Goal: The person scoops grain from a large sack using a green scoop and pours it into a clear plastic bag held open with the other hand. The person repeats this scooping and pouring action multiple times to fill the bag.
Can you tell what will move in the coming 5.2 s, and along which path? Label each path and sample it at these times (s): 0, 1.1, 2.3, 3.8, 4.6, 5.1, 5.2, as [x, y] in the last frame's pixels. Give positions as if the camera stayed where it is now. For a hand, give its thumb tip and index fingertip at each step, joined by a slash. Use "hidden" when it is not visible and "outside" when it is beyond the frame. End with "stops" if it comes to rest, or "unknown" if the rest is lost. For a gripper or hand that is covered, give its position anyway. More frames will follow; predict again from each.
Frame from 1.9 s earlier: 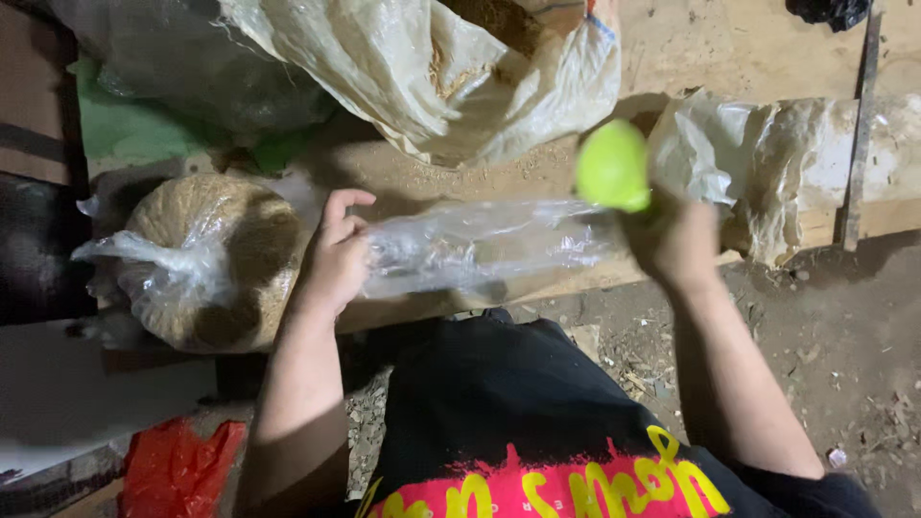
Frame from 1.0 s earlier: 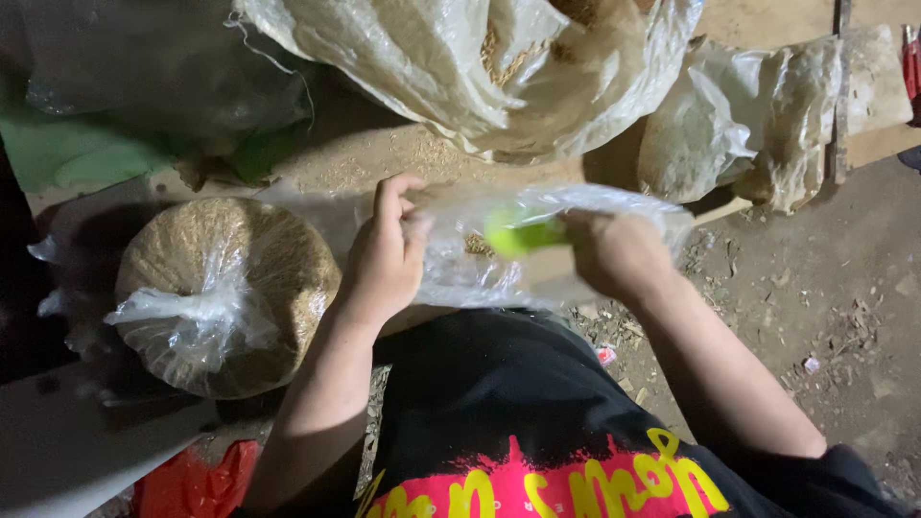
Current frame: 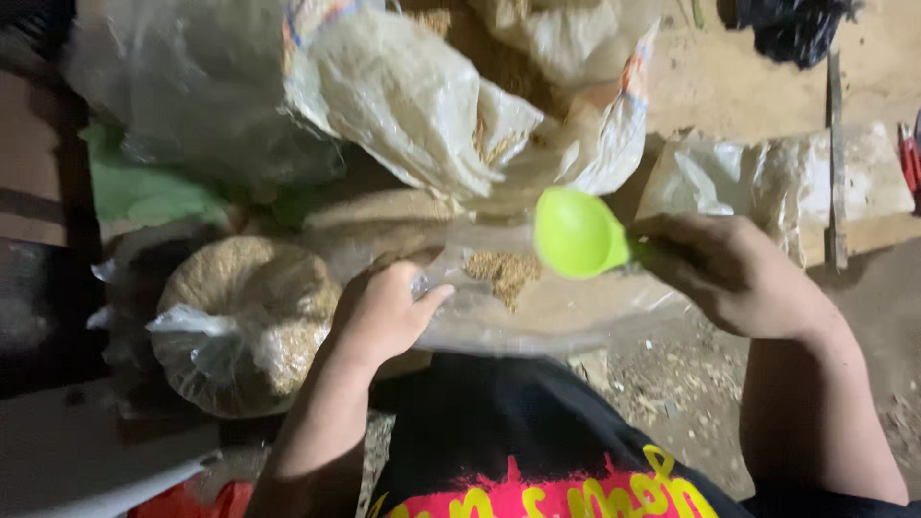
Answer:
green plastic scoop: [590, 237] [501, 68] [529, 58] [465, 102] [493, 60] [525, 64] [530, 84]
open clear plastic bag: [532, 288] [543, 285] [485, 287] [531, 243] [531, 243] [531, 261] [529, 261]
large white woven grain sack: [468, 89] [454, 64] [457, 66] [446, 78] [458, 43] stops
left hand: [452, 286]/[444, 247] [423, 153]/[368, 135] [410, 258]/[401, 242] [403, 177]/[412, 162] [477, 308]/[425, 203] [448, 211]/[449, 178] [447, 207]/[449, 174]
right hand: [648, 259]/[623, 238] [530, 102]/[540, 92] [565, 78]/[572, 88] [488, 130]/[475, 118] [521, 77]/[513, 60] [584, 80]/[564, 66] [594, 95]/[571, 90]

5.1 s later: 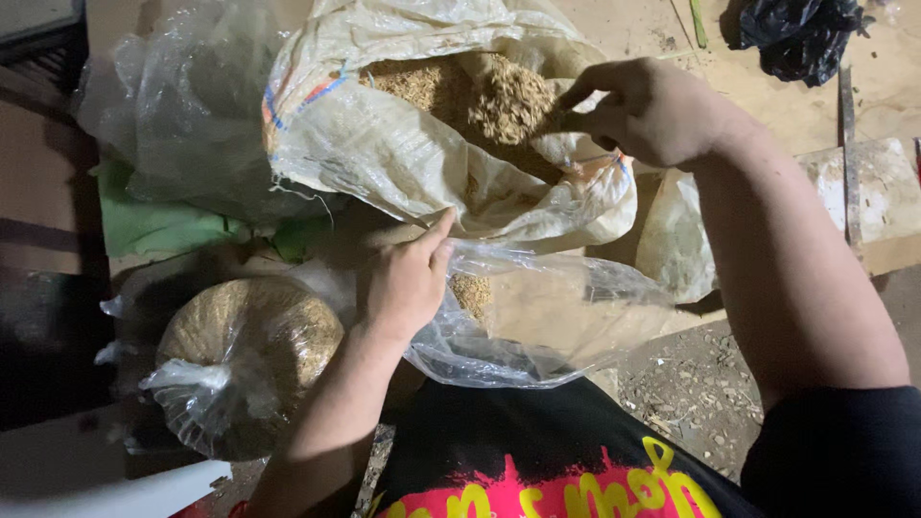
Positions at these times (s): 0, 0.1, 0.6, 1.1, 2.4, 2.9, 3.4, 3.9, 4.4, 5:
green plastic scoop: [521, 107] [527, 126] [535, 262] [556, 184] [464, 92] [475, 112] [480, 81] [513, 66] [541, 196] [633, 215]
open clear plastic bag: [525, 314] [524, 314] [509, 313] [515, 325] [536, 301] [536, 301] [567, 315] [535, 285] [528, 291] [523, 289]
large white woven grain sack: [449, 115] [449, 115] [449, 115] [449, 115] [435, 91] [441, 103] stops
left hand: [450, 245]/[450, 212] [449, 242]/[450, 209] [444, 238]/[447, 213] [445, 262]/[410, 219] [407, 207]/[416, 200] [437, 222]/[433, 221] [506, 331]/[499, 275] [472, 223]/[474, 219] [465, 213]/[461, 198] [461, 216]/[460, 207]
right hand: [580, 122]/[560, 107] [590, 137]/[568, 130] [586, 279]/[562, 258] [604, 221]/[601, 190] [486, 120]/[493, 120] [485, 119]/[493, 125] [518, 93]/[503, 83] [554, 80]/[552, 75] [604, 205]/[589, 205] [617, 263]/[631, 232]

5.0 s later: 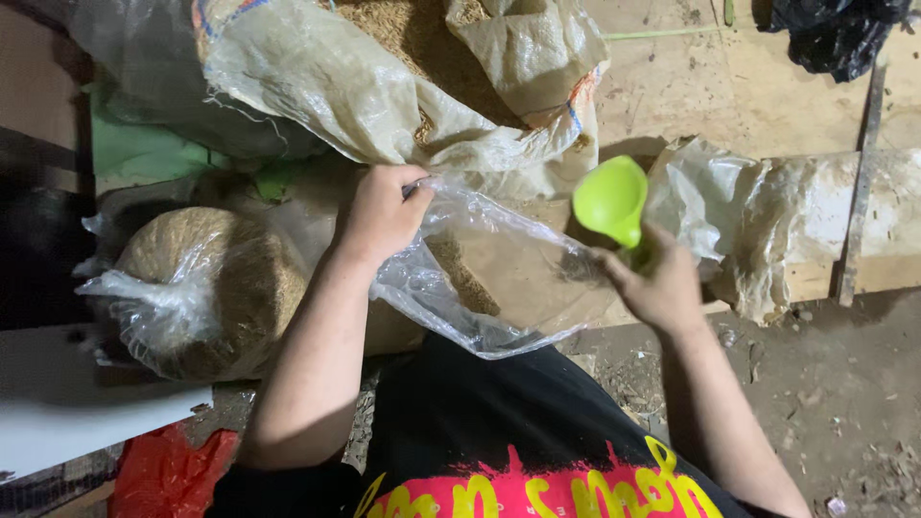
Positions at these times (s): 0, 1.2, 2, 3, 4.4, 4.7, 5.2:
green plastic scoop: [613, 206] [712, 166] [572, 287] [563, 227] [565, 295] [531, 280] [570, 212]
open clear plastic bag: [486, 270] [488, 266] [469, 304] [482, 276] [462, 308] [472, 321] [471, 283]
left hand: [430, 187]/[432, 179] [320, 262]/[324, 247] [326, 291]/[351, 265] [398, 309]/[385, 232] [431, 276]/[453, 260] [446, 285]/[472, 250] [412, 276]/[390, 211]
right hand: [590, 254]/[610, 224] [690, 231]/[696, 204] [632, 294]/[617, 276] [570, 286]/[590, 210] [543, 315]/[574, 261] [521, 336]/[530, 288] [582, 266]/[602, 227]

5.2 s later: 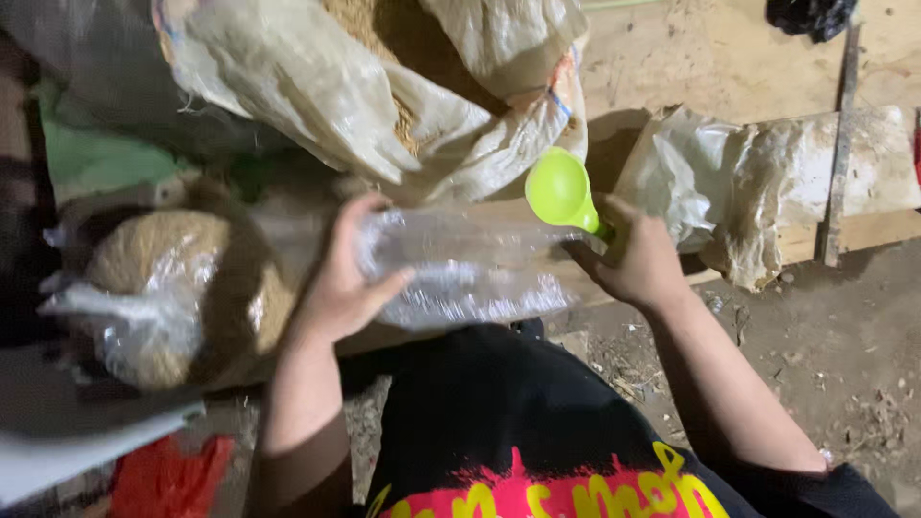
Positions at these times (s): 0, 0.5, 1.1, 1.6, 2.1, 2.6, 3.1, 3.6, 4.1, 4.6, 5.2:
green plastic scoop: [563, 194] [560, 276] [657, 216] [421, 41] [441, 78] stops
open clear plastic bag: [468, 270] [489, 289] [488, 279] [503, 277] [485, 276] [476, 269] [494, 284] [494, 286] [481, 282] [480, 271] [493, 278]
left hand: [407, 267]/[381, 200] [446, 300]/[427, 293] [412, 278]/[353, 236] [418, 270]/[355, 209] [416, 288]/[388, 276] [328, 259]/[335, 263] [437, 289]/[406, 229] [438, 222]/[447, 226] [455, 258]/[427, 221] [377, 260]/[375, 256] [415, 282]/[379, 225]
right hand: [578, 248]/[597, 208] [588, 291]/[566, 272] [643, 243]/[647, 226] [490, 75]/[500, 16] [598, 258]/[624, 237] [607, 259]/[583, 240] [575, 231]/[550, 248] [568, 244]/[567, 233] [567, 254]/[591, 224] [599, 253]/[604, 242] [575, 267]/[618, 207]

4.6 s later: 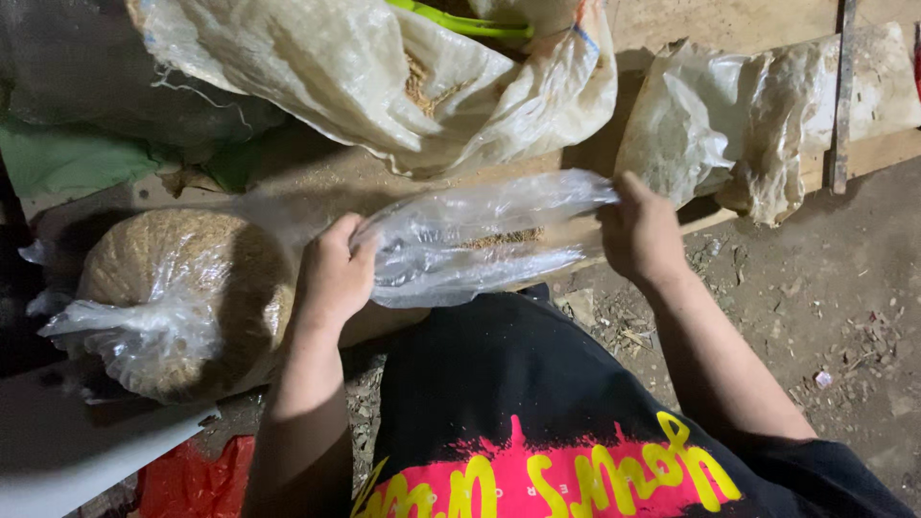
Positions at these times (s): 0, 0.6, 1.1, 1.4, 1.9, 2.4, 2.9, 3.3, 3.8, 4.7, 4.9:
green plastic scoop: [453, 22] [453, 22] [429, 14] [413, 11] outside outside outside [395, 3] outside outside outside
open clear plastic bag: [482, 240] [498, 246] [476, 237] [476, 237] [476, 237] [476, 237] [476, 237] [476, 237] [476, 237] [458, 223] [453, 208]
large white woven grain sack: [403, 69] [403, 69] [403, 69] [403, 69] outside outside outside outside outside stops
left hand: [376, 238]/[372, 234] [419, 257]/[373, 201] [363, 170]/[299, 138] [368, 159]/[291, 122] [366, 104]/[271, 76] [371, 107]/[282, 72] [369, 115]/[300, 65] [367, 115]/[306, 58] [353, 140]/[259, 87] [419, 263]/[431, 275] [422, 264]/[428, 269]
right hand: [604, 209]/[608, 197] [584, 224]/[624, 158] [510, 38]/[494, 34] [469, 16]/[461, 10] outside outside [425, 6]/[457, 27] [413, 37]/[440, 35] outside outside outside

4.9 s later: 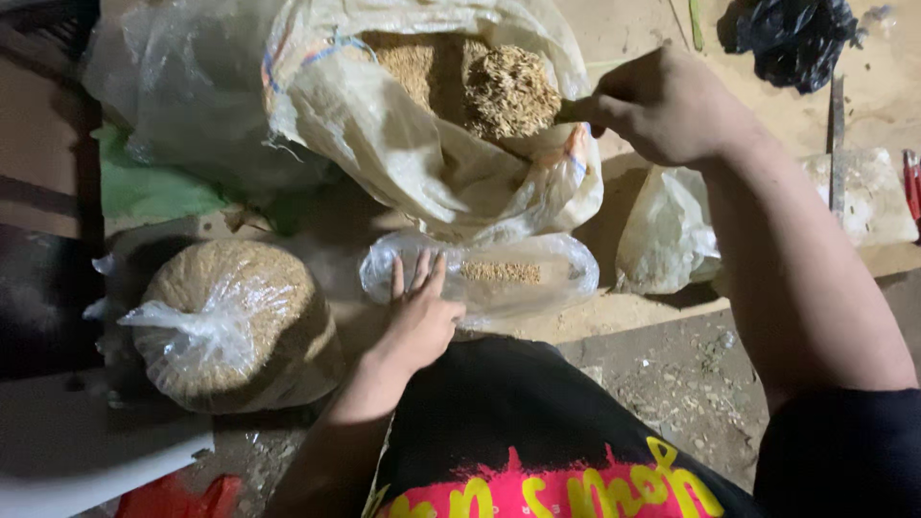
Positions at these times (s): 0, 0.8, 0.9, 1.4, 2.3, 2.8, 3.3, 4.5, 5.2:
green plastic scoop: [524, 98] [521, 251] [521, 250] [538, 193] [499, 52] [443, 85] [454, 107] [509, 65] [507, 233]
large white woven grain sack: [435, 104] [435, 104] [435, 104] [435, 104] [451, 79] [445, 87] [447, 84] [431, 123] [431, 123]
left hand: [451, 320]/[456, 326] [460, 331]/[463, 329] [460, 330]/[458, 330] [471, 317]/[468, 316] [419, 167]/[402, 142] [414, 169]/[402, 136] [411, 172]/[406, 139] [439, 331]/[448, 336] [442, 313]/[445, 312]
right hand: [600, 103]/[593, 115] [565, 270]/[578, 256] [569, 270]/[582, 255] [598, 219]/[607, 212] [527, 64]/[539, 71] [464, 102]/[471, 111] [476, 122]/[478, 120] [572, 69]/[569, 85] [551, 246]/[566, 240]

